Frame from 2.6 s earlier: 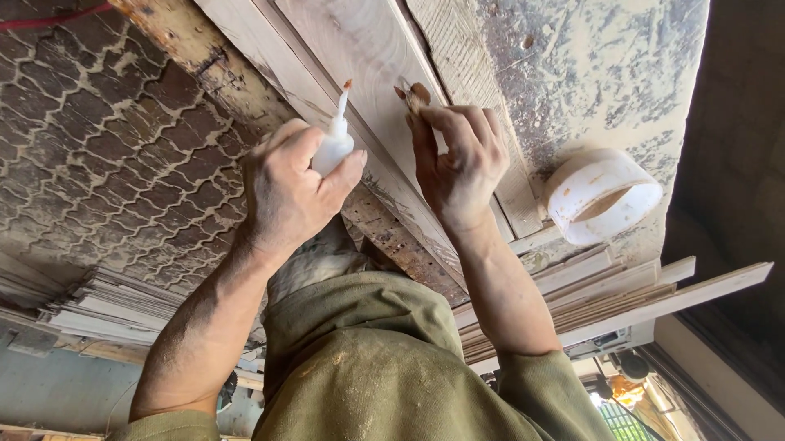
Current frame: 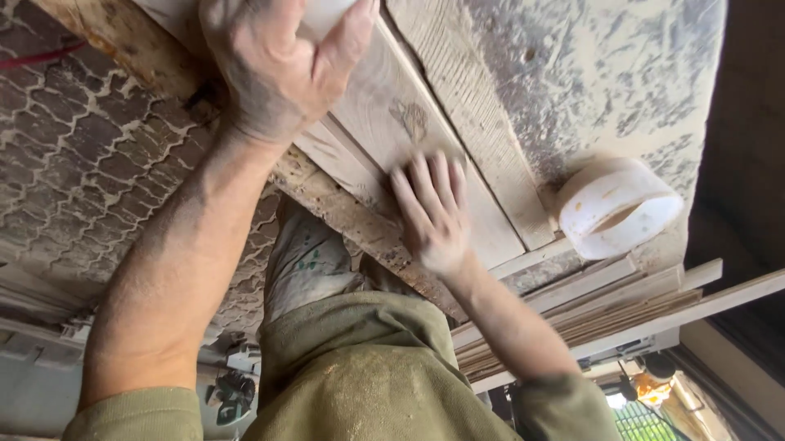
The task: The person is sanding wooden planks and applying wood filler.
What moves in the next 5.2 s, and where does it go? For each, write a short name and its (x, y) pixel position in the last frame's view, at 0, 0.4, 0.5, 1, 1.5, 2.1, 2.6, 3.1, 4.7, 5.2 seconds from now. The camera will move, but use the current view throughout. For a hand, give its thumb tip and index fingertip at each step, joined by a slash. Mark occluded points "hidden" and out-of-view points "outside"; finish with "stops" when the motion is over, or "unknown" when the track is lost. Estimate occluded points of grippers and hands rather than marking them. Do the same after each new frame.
small white glue bottle: hidden hidden hidden (319, 66) (368, 171) (377, 177) (349, 146) (349, 211) hidden hidden
round sanding disc: (427, 165) (408, 121) (395, 82) (416, 109) (456, 213) (456, 216) (458, 217) (498, 311) (485, 287) (442, 238)
right hand: (399, 197)/(392, 165) (388, 170)/(373, 129) (375, 152)/(362, 110) (395, 169)/(383, 131) (442, 258)/(432, 227) (444, 254)/(433, 230) (445, 244)/(439, 229) (577, 220)/(588, 215) (459, 282)/(494, 273) (419, 233)/(428, 221)

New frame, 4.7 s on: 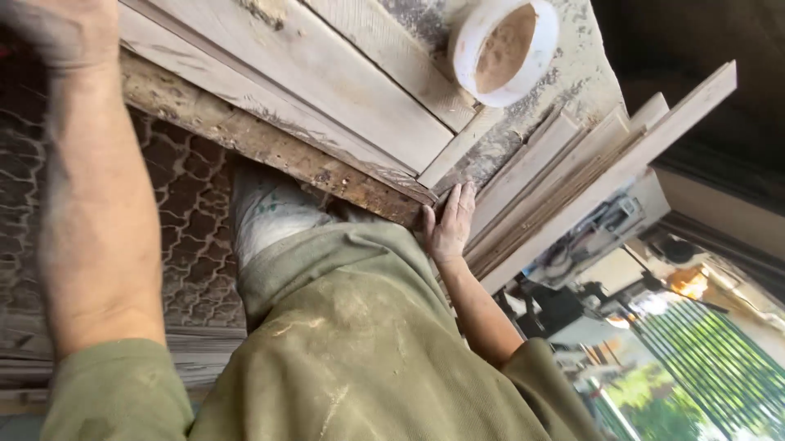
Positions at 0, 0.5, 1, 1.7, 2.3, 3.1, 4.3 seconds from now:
small white glue bottle: hidden hidden hidden hidden hidden (473, 122) (556, 154)
round sanding disc: (451, 200) (322, 84) outside (214, 49) (214, 44) (474, 208) (488, 229)
white plastic tub of wood dust: (504, 49) (504, 49) (504, 49) (504, 49) (504, 49) (504, 49) (540, 136)
right hand: (427, 208)/(459, 186) (321, 115)/(319, 91) (203, 29)/outside (230, 89)/(205, 58) (243, 91)/(222, 59) (470, 219)/(478, 201) (527, 151)/(545, 123)

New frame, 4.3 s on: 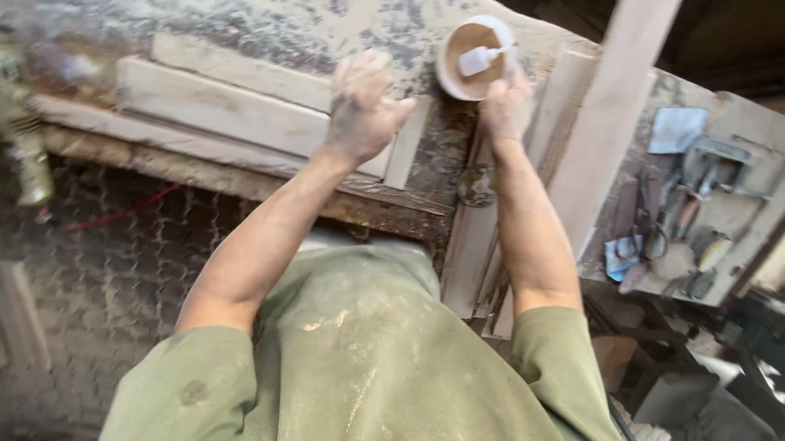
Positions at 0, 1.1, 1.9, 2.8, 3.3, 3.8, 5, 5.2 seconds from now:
white plastic tub of wood dust: (477, 58) (448, 47) stops
electric disc sander: (18, 123) (68, 183) (159, 168) (209, 167) (311, 162) (216, 156) (191, 165) (301, 176)
left hand: (402, 98)/(398, 84) (80, 206)/(126, 183) (205, 189)/(172, 173) (235, 198)/(189, 173) (319, 209)/(290, 171) (240, 193)/(205, 167) (221, 193)/(175, 168) (313, 216)/(288, 186)
right hand: (501, 84)/(506, 47) (164, 293)/(173, 278) (280, 263)/(264, 223) (381, 204)/(389, 165) (396, 183)/(403, 164) (405, 147)/(413, 138) (410, 142)/(422, 139) (410, 139)/(423, 138)

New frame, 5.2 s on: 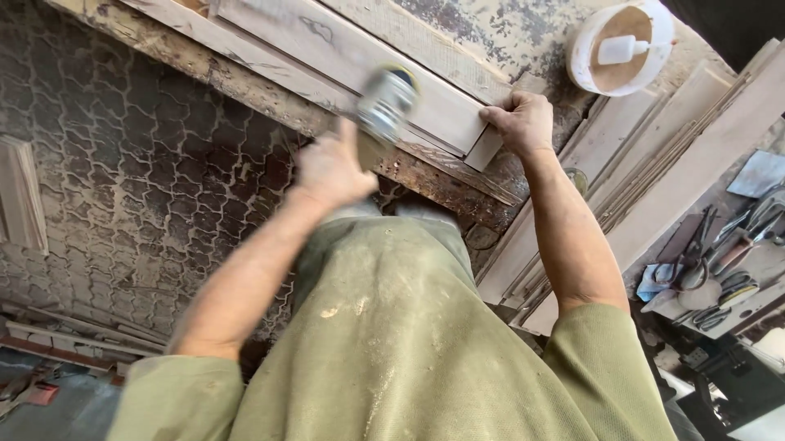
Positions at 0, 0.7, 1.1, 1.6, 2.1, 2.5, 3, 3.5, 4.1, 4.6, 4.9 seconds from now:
pale wooden plank with knot: (343, 61) (343, 61) (343, 61) (343, 61) (302, 77) outside outside hidden hidden hidden hidden
pale wooden plank: (570, 190) (570, 190) (570, 190) (570, 190) (570, 190) (570, 190) (570, 190) (570, 190) (567, 208) (547, 248) (358, 122)
electric disc sander: (374, 132) (200, 80) (341, 144) (256, 148) (8, 271) (24, 251) (15, 251) (113, 209) (161, 215) (179, 212) (176, 230)
left hand: (363, 175)/(343, 135) (236, 120)/(193, 85) (341, 181)/(316, 140) (286, 176)/(251, 139) (92, 250)/(76, 247) (79, 228)/(89, 229) (80, 245)/(86, 246) (138, 208)/(134, 218) (168, 211)/(159, 219) (197, 207)/(166, 208) (202, 230)/(179, 230)
right hand: (477, 117)/(491, 119) (485, 106)/(493, 110) (472, 111)/(484, 111) (442, 99)/(452, 89) (215, 42)/outside outside outside (351, 167)/(353, 142) (482, 263)/(511, 250) (451, 290)/(454, 290) (413, 194)/(411, 176)

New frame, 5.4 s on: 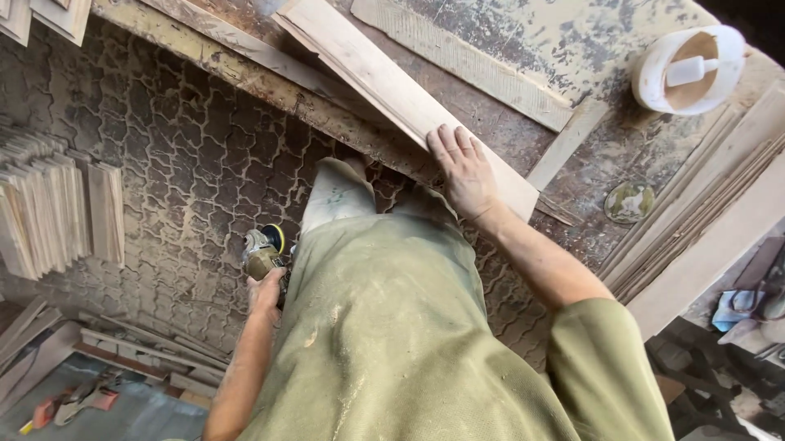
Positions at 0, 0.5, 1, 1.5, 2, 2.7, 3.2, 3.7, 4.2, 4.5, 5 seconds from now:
small white glue bottle: (686, 71) (686, 71) (686, 71) (686, 71) (686, 71) (686, 71) (636, 120) (271, 224) (205, 189) (205, 187) (198, 191)
white plastic tub of wood dust: (688, 71) (688, 71) (688, 71) (688, 71) (688, 71) (688, 71) (688, 71) (688, 71) (551, 121) (492, 104) (468, 100)
pale wooden plank: (405, 104) (400, 115) (404, 107) (372, 151) stops
electric disc sander: (263, 261) (259, 246) (258, 253) (165, 179) (172, 142) (181, 87) (175, 202) stops
left hand: (288, 269)/(261, 279) (285, 254)/(262, 255) (274, 265)/(255, 256) (184, 198)/(127, 156) (153, 183)/(181, 146) (213, 125)/(180, 118) (349, 188)/(341, 187) (344, 229)/(335, 224) (260, 191)/(251, 195) stops
right hand: (435, 171)/(430, 134) (440, 154)/(433, 126) (423, 140)/(432, 111) (242, 270)/(228, 208) (229, 310)/(237, 297) (625, 199)/(628, 191) (662, 109)/(659, 104) (345, 209)/(346, 206) (496, 147)/(508, 144) (461, 132)/(463, 138) (464, 106)/(475, 101)

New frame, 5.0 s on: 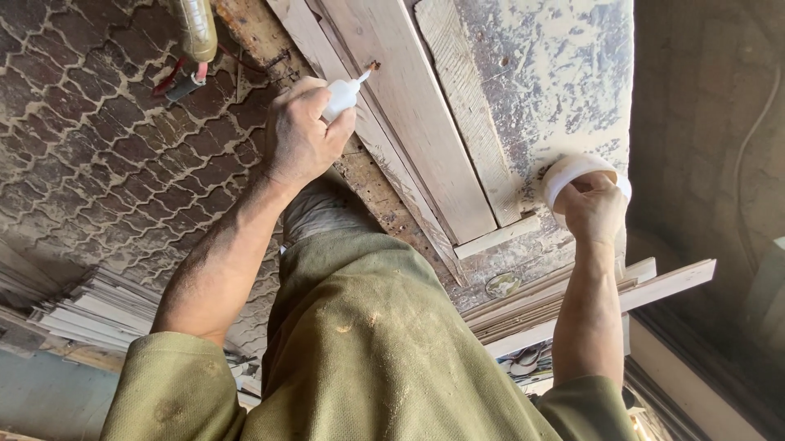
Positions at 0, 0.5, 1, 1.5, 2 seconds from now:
small white glue bottle: (340, 97) (337, 95) (335, 93) (355, 113) (432, 137)
round sanding disc: (504, 284) (504, 284) (489, 280) (473, 275) (458, 270)
left hand: (348, 106)/(334, 111) (346, 104)/(329, 113) (346, 93)/(327, 109) (323, 103)/(308, 101) (393, 119)/(379, 107)
right hand: (568, 183)/(575, 184) (596, 189)/(594, 197) (414, 124)/(413, 127) (456, 198)/(460, 194) (503, 269)/(521, 255)

